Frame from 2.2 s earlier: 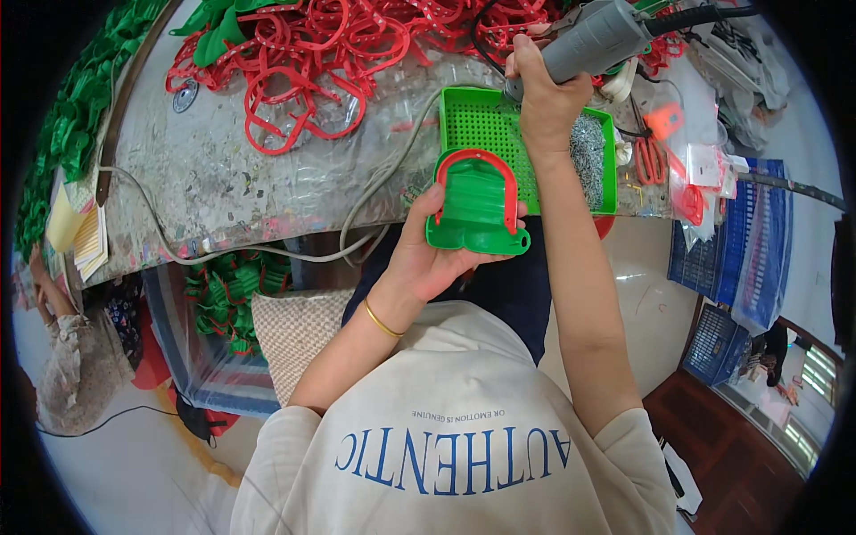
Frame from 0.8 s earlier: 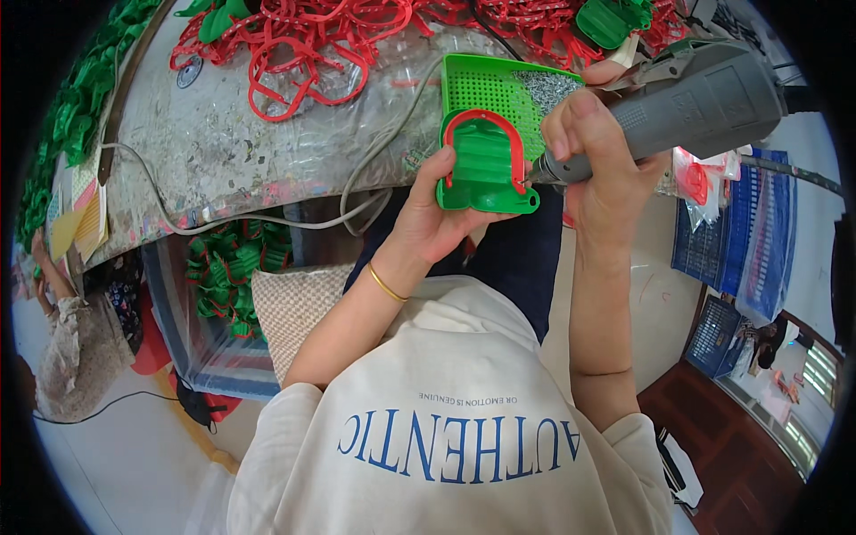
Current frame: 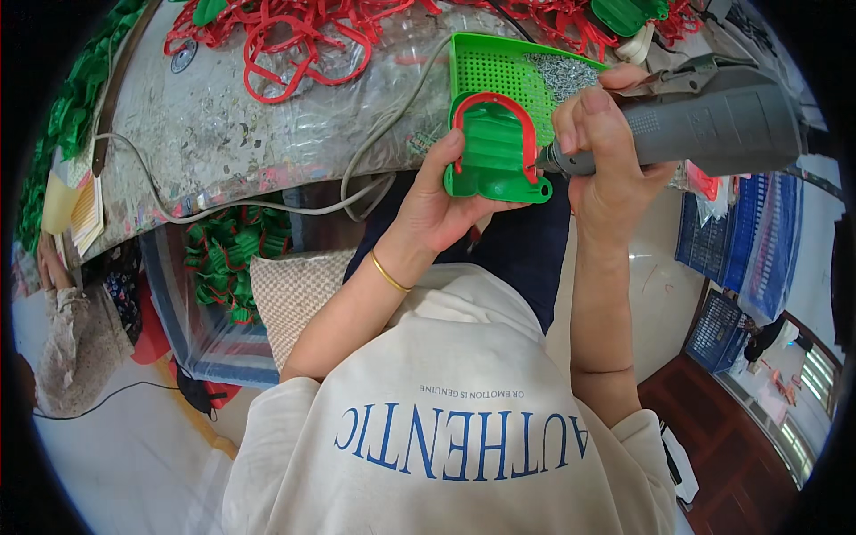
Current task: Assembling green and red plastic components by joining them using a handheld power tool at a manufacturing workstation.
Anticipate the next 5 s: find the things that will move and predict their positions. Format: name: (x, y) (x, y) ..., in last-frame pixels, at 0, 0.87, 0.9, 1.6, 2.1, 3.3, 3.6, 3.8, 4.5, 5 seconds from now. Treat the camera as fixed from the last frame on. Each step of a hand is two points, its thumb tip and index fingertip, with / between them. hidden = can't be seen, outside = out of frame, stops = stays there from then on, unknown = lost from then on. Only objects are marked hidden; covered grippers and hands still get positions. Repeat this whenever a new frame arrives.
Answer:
gray electric screwdriver: (682, 130) (629, 3) (624, 1) (606, 3) (655, 55) (620, 97) (726, 63) (744, 45) hidden hidden
green plastic sleigh with red trim attached: (494, 150) (491, 151) (492, 151) (488, 154) (492, 153) (478, 166) (433, 189) (281, 257) hidden hidden
green plastic sleigh body: (210, 9) (210, 9) (210, 9) (210, 9) (210, 9) (210, 9) (210, 9) (210, 9) outside (209, 12)
left hand: (455, 130)/(505, 124) (443, 123)/(512, 130) (442, 123)/(512, 130) (432, 122)/(512, 132) (437, 120)/(506, 121) (450, 117)/(501, 116) (385, 170)/(453, 139) (238, 265)/(277, 217) outside (213, 20)/(200, 26)
right hand: (586, 95)/(598, 68) outside outside outside (559, 22)/outside (480, 81)/(498, 41) (628, 26)/outside (670, 8)/outside (668, 77)/(675, 59) (459, 100)/(460, 75)

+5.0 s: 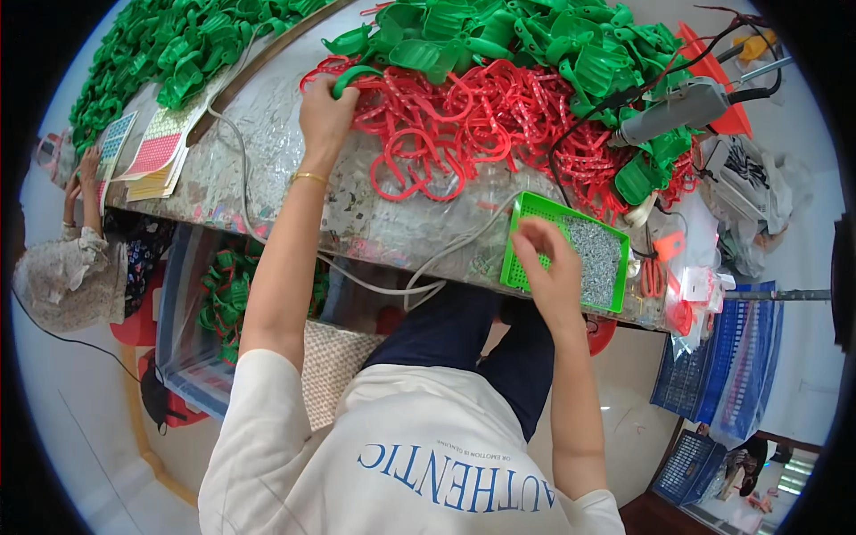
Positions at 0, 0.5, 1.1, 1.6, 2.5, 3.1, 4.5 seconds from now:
green plastic sleigh body: (350, 79) (312, 152) (429, 279) (461, 322) (546, 357) (530, 345) (554, 360)
red U-shaped plastic trim: hidden hidden (529, 207) (477, 284) (554, 353) (533, 342) (569, 362)
left hand: (355, 90)/(340, 87) (311, 173)/(312, 166) (413, 299)/(430, 249) (422, 290)/(477, 284) (531, 355)/(552, 340) (514, 341)/(537, 326) (536, 358)/(561, 330)
right hand: (519, 241)/(522, 224) (482, 156)/(490, 151) (531, 188)/(540, 202) (494, 307)/(507, 308) (584, 361)/(588, 354) (560, 354)/(566, 351) (581, 356)/(581, 348)

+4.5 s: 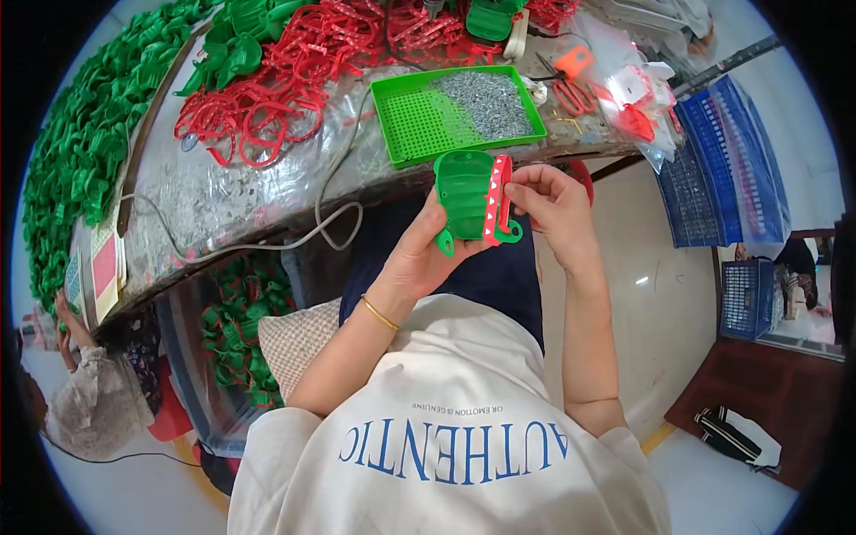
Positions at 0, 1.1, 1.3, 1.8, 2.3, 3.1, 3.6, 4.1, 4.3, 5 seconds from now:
gray electric screwdriver: outside outside outside outside outside (462, 8) (455, 19) (453, 20) (467, 5) (459, 12)
green plastic sleigh body: (469, 199) (474, 213) (472, 213) (435, 203) (431, 176) (427, 167) stops
red U-shaped plastic trim: (498, 197) (482, 185) (479, 185) (432, 163) (423, 135) (419, 130) stops
left hand: (437, 202)/(472, 173) (482, 230)/(466, 170) (476, 223)/(458, 164) (398, 200)/(442, 164) (394, 170)/(455, 158) (392, 159)/(448, 151) stops
right hand: (509, 185)/(507, 180) (504, 191)/(506, 185) (504, 191)/(506, 186) (471, 185)/(467, 155) outside (424, 24)/(429, 21) (419, 34)/(425, 30) (418, 34)/(424, 31) (429, 10)/(435, 4) (418, 32)/(419, 23)

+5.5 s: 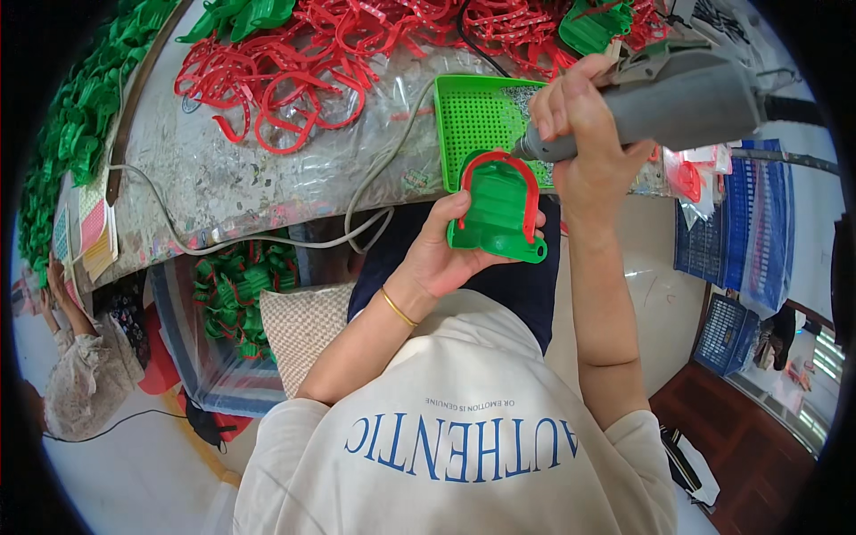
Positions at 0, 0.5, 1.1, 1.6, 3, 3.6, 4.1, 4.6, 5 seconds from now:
gray electric screwdriver: (649, 111) (637, 58) (566, 45) (612, 44) (678, 181) (586, 66) (578, 64) (636, 109) (611, 110)
green plastic sleigh body: (498, 209) (489, 193) (482, 184) (485, 184) (486, 181) (460, 177) (459, 177) (468, 181) (471, 195)
red U-shaped plastic trim: (499, 155) (489, 143) (481, 138) (483, 137) (484, 129) (458, 129) (457, 130) (461, 131) (462, 136)
left hand: (463, 188)/(523, 187) (451, 169)/(511, 171) (443, 163)/(505, 163) (447, 165)/(505, 162) (440, 161)/(498, 154) (406, 162)/(482, 156) (409, 162)/(481, 155) (423, 164)/(483, 153) (431, 165)/(488, 157)
right hand: (566, 80)/(567, 71) (566, 33)/(572, 25) (514, 35)/(520, 32) (551, 20)/(556, 16) (602, 133)/(602, 122) (533, 53)/(539, 49) (524, 54)/(531, 52) (536, 86)/(525, 49) (506, 94)/(495, 62)

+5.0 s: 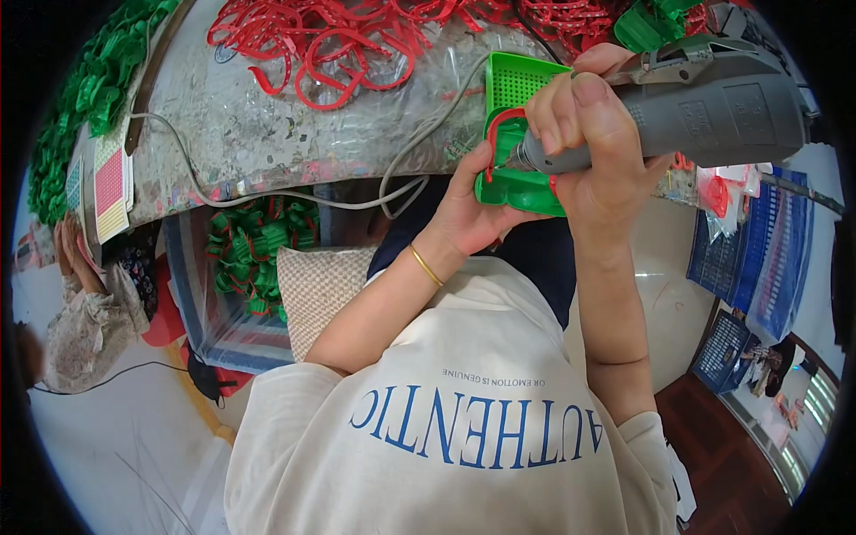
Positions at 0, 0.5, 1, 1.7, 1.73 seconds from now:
gray electric screwdriver: (675, 120) (678, 165) (673, 106) (723, 44) (721, 43)
green plastic sleigh body: (515, 174) (516, 188) (361, 221) hidden hidden
red U-shaped plastic trim: (514, 114) (519, 120) (362, 172) hidden hidden
left hand: (481, 138)/(535, 139) (487, 139)/(538, 140) (311, 219)/(385, 165) (324, 46)/(312, 9) outside
right hand: (587, 85)/(579, 52) (578, 112)/(576, 99) (725, 69)/(692, 23) (703, 63)/(709, 45) (708, 63)/(716, 47)

